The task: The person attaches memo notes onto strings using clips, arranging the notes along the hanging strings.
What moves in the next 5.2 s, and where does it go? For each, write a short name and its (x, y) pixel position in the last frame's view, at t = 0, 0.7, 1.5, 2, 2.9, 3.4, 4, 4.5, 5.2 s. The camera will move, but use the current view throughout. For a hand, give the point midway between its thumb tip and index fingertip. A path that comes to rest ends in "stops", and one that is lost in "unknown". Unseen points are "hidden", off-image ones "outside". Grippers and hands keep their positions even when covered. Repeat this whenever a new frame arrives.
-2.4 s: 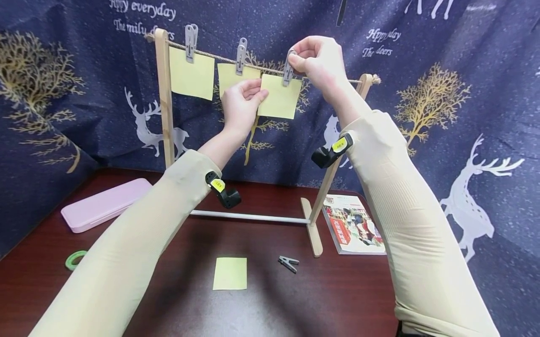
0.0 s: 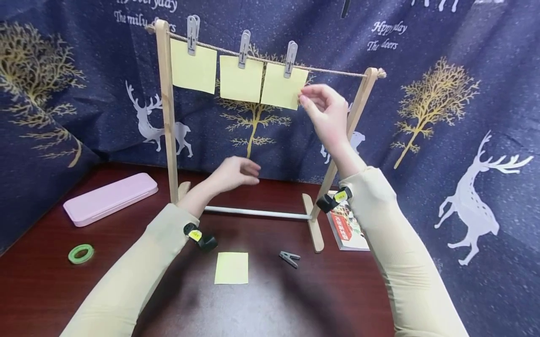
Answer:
yellow memo note: (232, 268) (232, 268) (232, 268) (232, 268) (232, 265) (234, 255) stops
gray plastic clip: (289, 258) (289, 258) (289, 258) (289, 258) (289, 254) (286, 245) (285, 245) (284, 244) (289, 235)
left hand: (258, 175) (243, 217) (239, 241) (235, 253) (229, 257) (231, 249) stops
right hand: (301, 94) (290, 180) (289, 224) (289, 250) (292, 259) (288, 247) (291, 247) (288, 245) (288, 231)

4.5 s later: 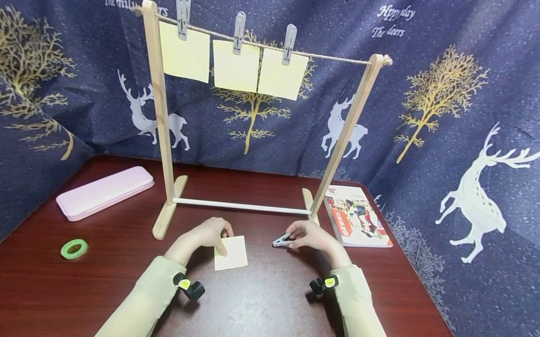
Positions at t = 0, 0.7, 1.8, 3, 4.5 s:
yellow memo note: (230, 253) (231, 251) (232, 249) (235, 243) (276, 165)
gray plastic clip: (283, 241) (287, 232) (288, 229) (290, 221) (324, 154)
left hand: (226, 248) (227, 246) (228, 239) (232, 234) (266, 159)
right hand: (287, 241) (287, 227) (289, 226) (289, 218) (322, 154)

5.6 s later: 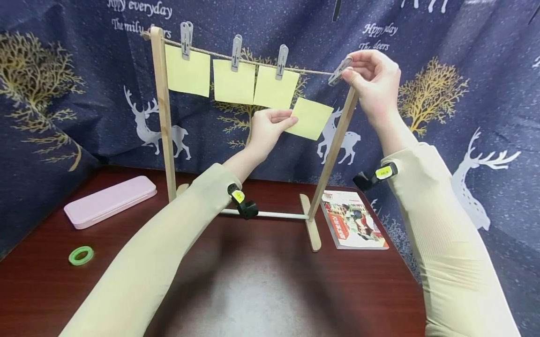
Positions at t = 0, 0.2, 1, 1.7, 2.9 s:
yellow memo note: (309, 119) (311, 111) (309, 105) (313, 104) (313, 97)
gray plastic clip: (340, 71) (338, 63) (329, 61) (322, 73) (322, 68)
left hand: (295, 113) (296, 107) (295, 101) (298, 101) (294, 104)
right hand: (345, 64) (344, 54) (333, 48) (322, 61) (325, 51)

